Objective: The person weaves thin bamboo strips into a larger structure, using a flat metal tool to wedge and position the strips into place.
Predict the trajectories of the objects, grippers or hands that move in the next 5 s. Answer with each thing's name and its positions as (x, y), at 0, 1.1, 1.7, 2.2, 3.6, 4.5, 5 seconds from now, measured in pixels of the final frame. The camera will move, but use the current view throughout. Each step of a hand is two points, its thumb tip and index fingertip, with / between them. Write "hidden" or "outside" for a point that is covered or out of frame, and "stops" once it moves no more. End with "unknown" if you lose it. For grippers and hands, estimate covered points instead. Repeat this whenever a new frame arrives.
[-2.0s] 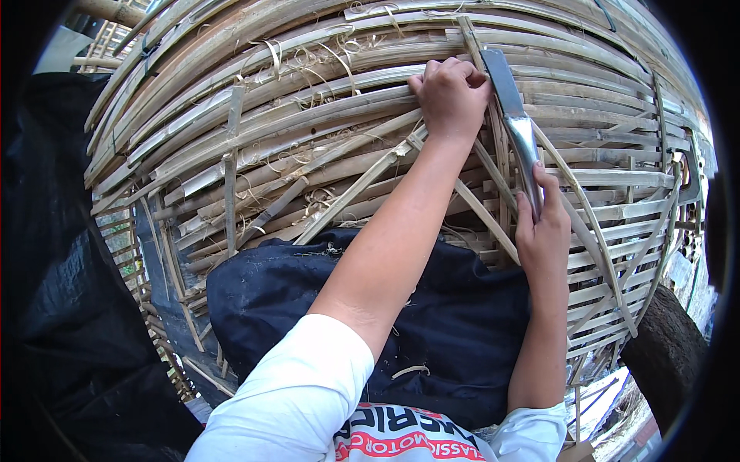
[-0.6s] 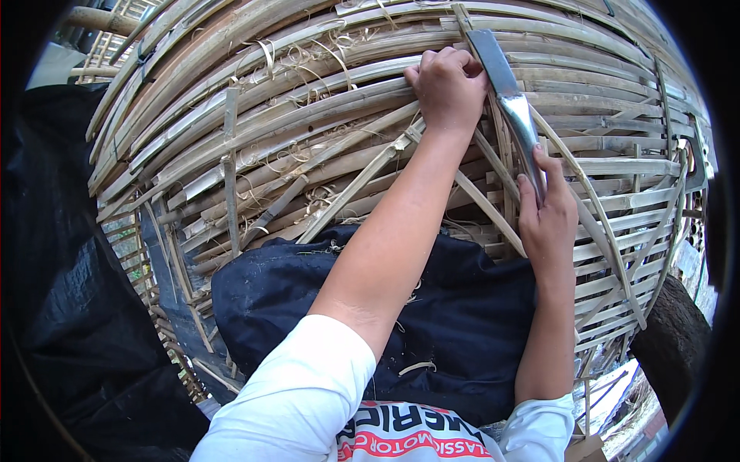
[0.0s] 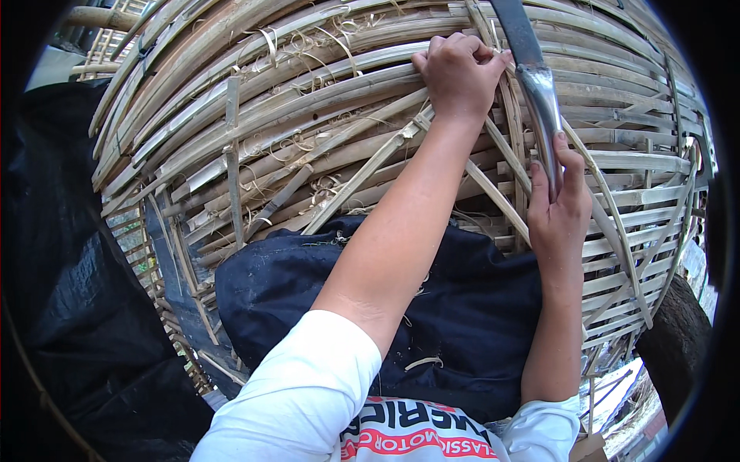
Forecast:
flat metal machete blade tool: (536, 83) (523, 92) (533, 79) (540, 87) (517, 97) (529, 90) (518, 93)

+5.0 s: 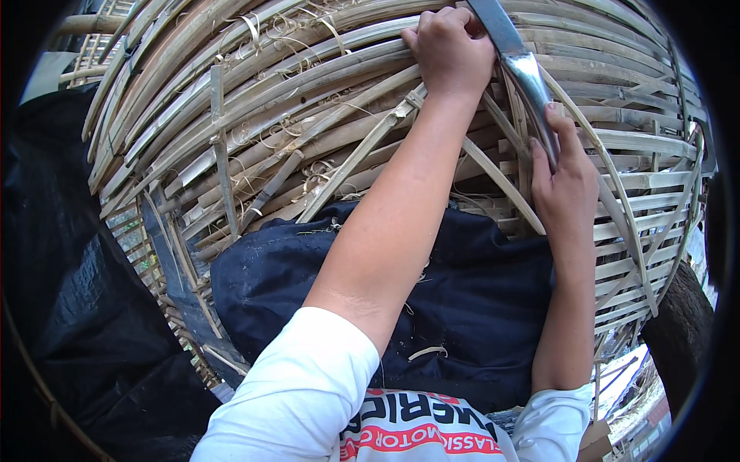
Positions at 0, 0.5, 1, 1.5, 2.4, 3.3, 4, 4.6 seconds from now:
flat metal machete blade tool: (521, 67) (523, 70) (519, 72) (565, 66) (560, 70) (576, 93) (567, 201) (616, 243)
thin pale bamboo strip: (599, 147) (598, 156) (596, 160) (587, 166) (584, 176) (588, 169) (594, 167) (594, 167)
left hand: (494, 24)/(480, 31) (492, 34)/(479, 40) (483, 34)/(474, 37) (495, 32)/(472, 37) (489, 35)/(466, 35) (476, 34)/(437, 8) (289, 285)/(253, 261) (408, 269)/(393, 230)
right hand: (546, 144)/(555, 108) (544, 145)/(552, 106) (536, 147)/(544, 106) (559, 137)/(575, 119) (558, 137)/(565, 134) (558, 159)/(570, 151) (517, 273)/(535, 245) (558, 282)/(563, 278)

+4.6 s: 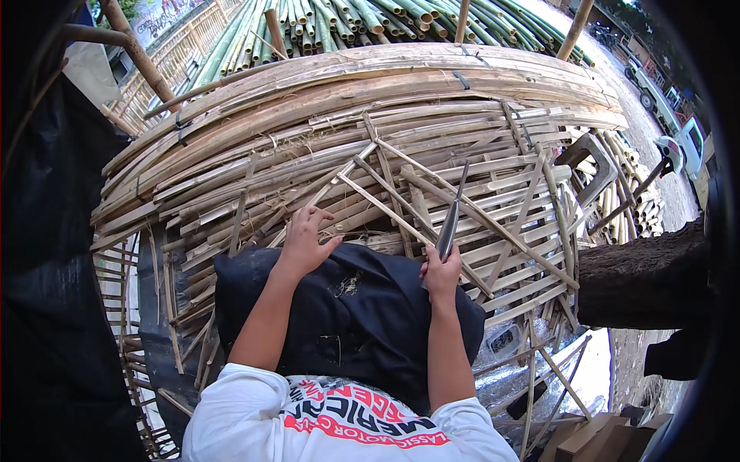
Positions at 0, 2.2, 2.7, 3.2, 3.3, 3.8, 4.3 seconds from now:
flat metal machete blade tool: (453, 211) (429, 149) (417, 151) (414, 144) stops
thin pale bamboo strip: (476, 209) (476, 209) (476, 209) (460, 205) stops
left hand: (339, 240)/(331, 219) (332, 207)/(326, 196) (340, 197)/(333, 190) (393, 195)/(404, 166) (396, 194)/(405, 161) (399, 186)/(405, 158) (399, 185)/(407, 158)
right hand: (428, 245)/(434, 246) (434, 179)/(443, 173) (429, 180)/(438, 170) (428, 173)/(435, 161) stops

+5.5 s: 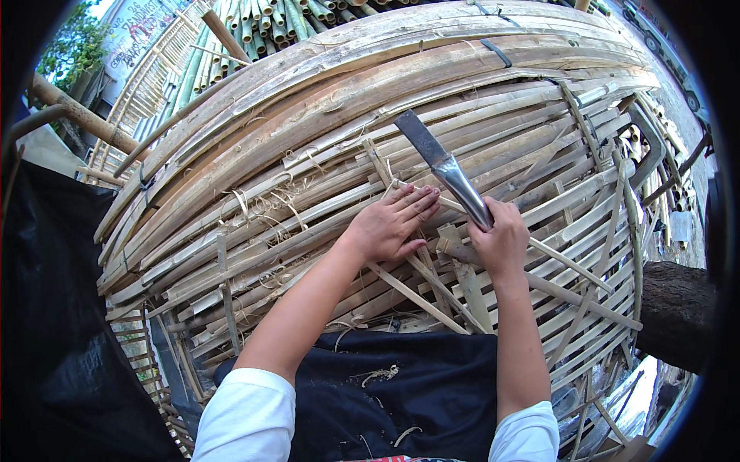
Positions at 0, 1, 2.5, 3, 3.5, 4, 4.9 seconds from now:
flat metal machete blade tool: (446, 171) (437, 218) (432, 216) (424, 220) (420, 222) (417, 219) (426, 205)
right hand: (474, 216)/(483, 198) (459, 270)/(457, 240) (454, 271)/(450, 239) (449, 274)/(444, 240) (448, 276)/(444, 243) (434, 277)/(433, 246) (439, 265)/(438, 233)

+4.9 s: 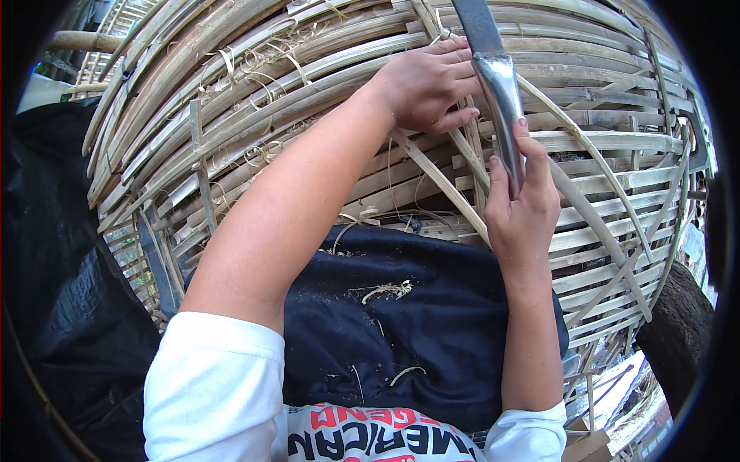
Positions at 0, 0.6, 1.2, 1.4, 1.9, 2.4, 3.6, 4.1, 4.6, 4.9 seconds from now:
flat metal machete blade tool: (495, 73) (480, 80) (478, 83) (479, 80) (478, 78) (497, 60) (531, 52) (550, 64) (488, 83) (493, 70)
left hand: (473, 109)/(493, 75) (473, 109)/(496, 76) (474, 107)/(495, 74) (473, 107)/(496, 74) (471, 107)/(497, 75) (475, 107)/(498, 69) (473, 106)/(502, 71) (492, 119)/(522, 76) (517, 137)/(534, 89) (524, 145)/(537, 91)
right hand: (496, 159)/(506, 114) (497, 163)/(504, 119) (495, 163)/(500, 124) (498, 157)/(508, 117) (499, 159)/(506, 115) (499, 152)/(504, 106) (532, 142)/(546, 102) (540, 138)/(565, 111) (498, 166)/(510, 119) (493, 163)/(510, 115)

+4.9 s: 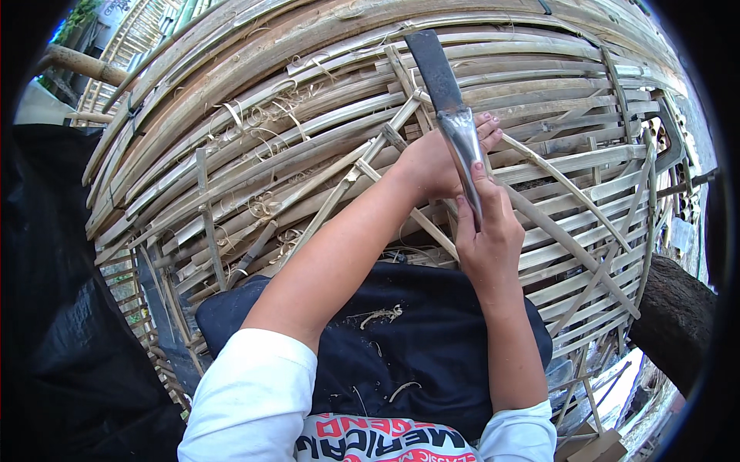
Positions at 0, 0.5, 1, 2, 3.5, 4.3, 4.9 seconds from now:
flat metal machete blade tool: (457, 125) (480, 132) (505, 137) (536, 108) (522, 130) (455, 145) (500, 108)
left hand: (491, 182)/(500, 133) (482, 176)/(497, 133) (344, 188)/(329, 161) (394, 146)/(372, 125) (526, 202)/(540, 145) (541, 219)/(544, 149) (540, 220)/(535, 157)
right hand: (461, 201)/(471, 160) (484, 201)/(504, 171) (502, 194)/(516, 179) (519, 150)/(540, 155) (511, 204)/(536, 162) (463, 210)/(471, 166) (527, 144)/(532, 129)

